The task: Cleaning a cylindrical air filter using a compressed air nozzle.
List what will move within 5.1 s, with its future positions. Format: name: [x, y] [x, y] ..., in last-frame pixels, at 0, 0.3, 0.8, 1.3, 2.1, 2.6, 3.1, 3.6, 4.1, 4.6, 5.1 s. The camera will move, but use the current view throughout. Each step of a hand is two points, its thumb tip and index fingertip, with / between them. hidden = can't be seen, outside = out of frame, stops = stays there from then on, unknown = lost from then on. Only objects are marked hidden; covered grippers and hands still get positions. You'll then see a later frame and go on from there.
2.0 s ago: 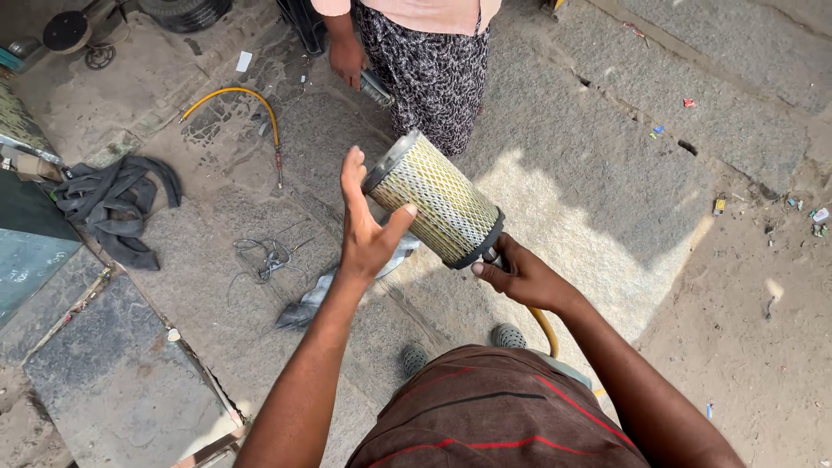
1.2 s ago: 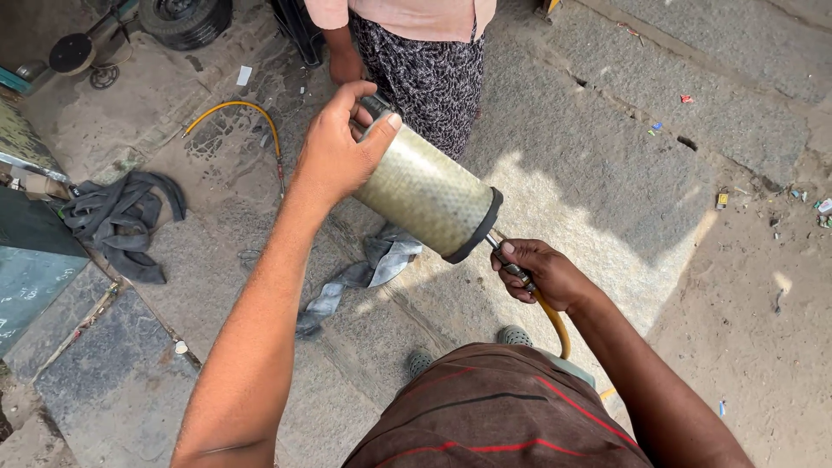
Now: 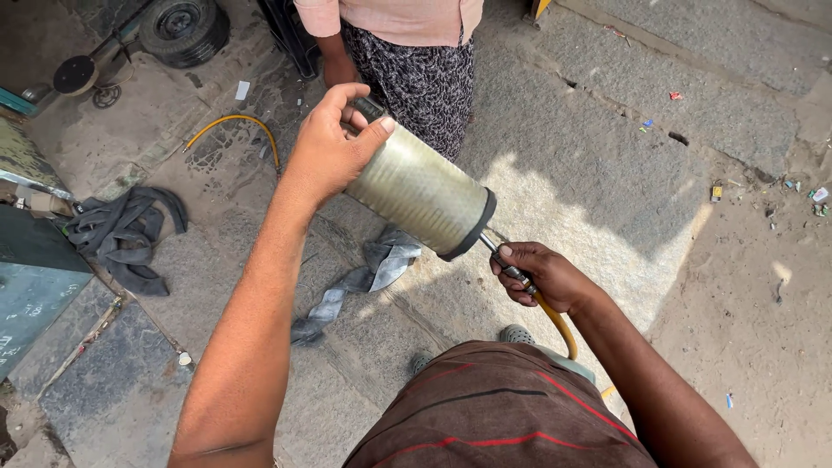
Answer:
cylindrical yellow mesh air filter: [419, 190] [416, 199] [429, 186] [415, 194] [403, 198] [418, 197] [428, 206] [421, 196] [412, 196] [411, 199] [405, 207]
metal air nozzle with yellow hose: [501, 257] [500, 260] [505, 262] [500, 260] [494, 260] [493, 273] [494, 272] [500, 257] [495, 254] stops
left hand: [390, 125]/[366, 89] [394, 119]/[366, 82] [390, 126]/[369, 100] [357, 114]/[367, 116] [332, 107]/[352, 112] [310, 112]/[344, 117] [387, 154]/[372, 127] [387, 135]/[348, 75] [386, 125]/[350, 77] [385, 124]/[357, 95] [385, 128]/[356, 97]

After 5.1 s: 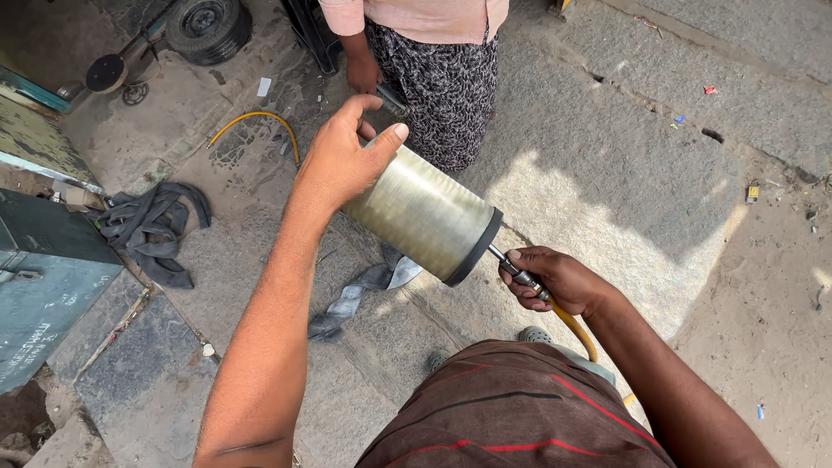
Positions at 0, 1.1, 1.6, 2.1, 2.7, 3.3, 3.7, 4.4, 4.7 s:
cylindrical yellow mesh air filter: [422, 213] [452, 203] [438, 202] [437, 200] [436, 201] [429, 201] [422, 189] [469, 238] [458, 220]
metal air nozzle with yellow hose: [508, 265] [509, 263] [516, 264] [518, 261] [518, 260] [514, 261] [523, 254] [551, 293] [527, 291]
left hand: [403, 133]/[374, 102] [434, 152]/[409, 123] [418, 127]/[397, 90] [410, 128]/[389, 96] [414, 129]/[389, 98] [405, 126]/[381, 97] [329, 117]/[353, 117] [414, 175]/[429, 167] [370, 216]/[388, 177]
right hand: [513, 252]/[511, 281] [508, 243]/[503, 270] [518, 246]/[513, 276] [522, 248]/[518, 278] [521, 245]/[516, 275] [518, 246]/[514, 274] [538, 256]/[536, 285] [555, 280]/[550, 309] [522, 269]/[519, 290]

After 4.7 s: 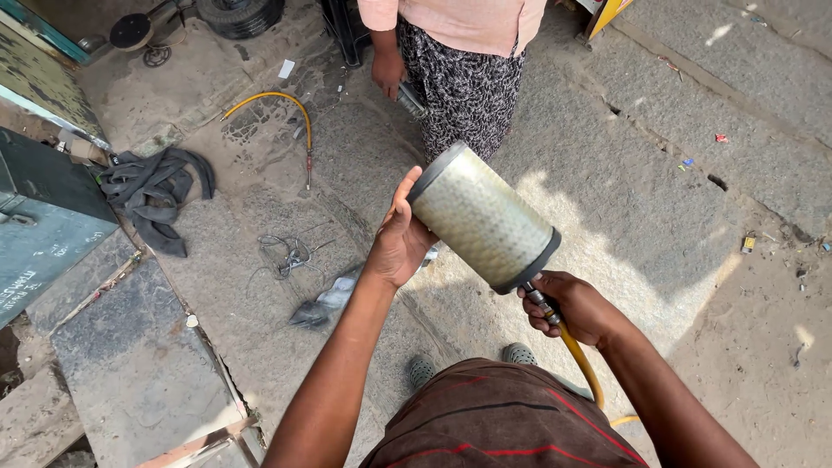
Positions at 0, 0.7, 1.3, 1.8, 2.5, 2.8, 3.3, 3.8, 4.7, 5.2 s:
cylindrical yellow mesh air filter: [482, 218] [379, 262] [407, 317] [403, 330] [318, 286] [307, 278] [270, 204] [295, 239] outside outside
metal air nozzle with yellow hose: [536, 298] [551, 208] [487, 320] [480, 301] [435, 237] [424, 237] [409, 216] [398, 205] [498, 199] [479, 176]
left hand: [400, 202]/[417, 169] [330, 253]/[370, 247] [365, 309]/[393, 307] [358, 313]/[389, 314] [278, 271]/[308, 271] [264, 260]/[304, 268] [295, 221]/[229, 189] [310, 259]/[287, 206] outside outside
right hand: [534, 276]/[529, 296] [528, 247]/[540, 266] [497, 322]/[494, 319] [486, 311]/[493, 313] [426, 251]/[433, 267] [415, 254]/[421, 268] [422, 246]/[440, 250] [415, 226]/[430, 228] [503, 242]/[520, 246] [501, 232]/[498, 230]

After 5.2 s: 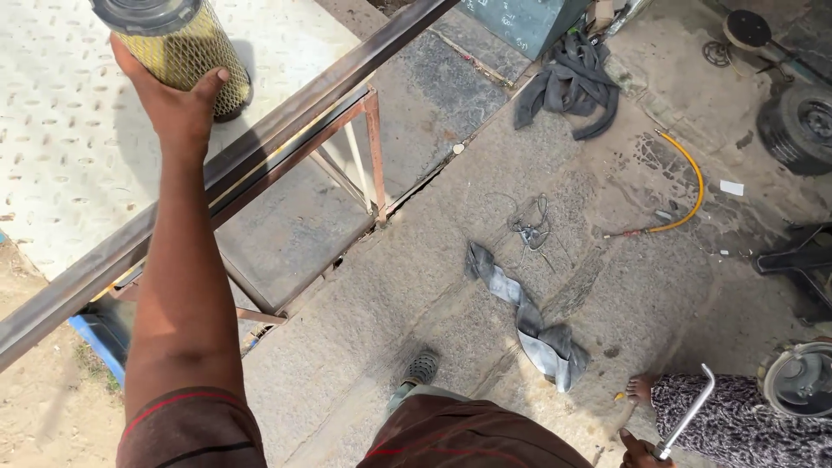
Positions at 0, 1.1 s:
metal air nozzle with yellow hose: [686, 419] [673, 445]
round dark filter housing lid: [798, 380] [663, 331]
left hand: [218, 87]/[116, 34] [611, 312]/[625, 295]
right hand: [617, 446]/[618, 441] [639, 457]/outside

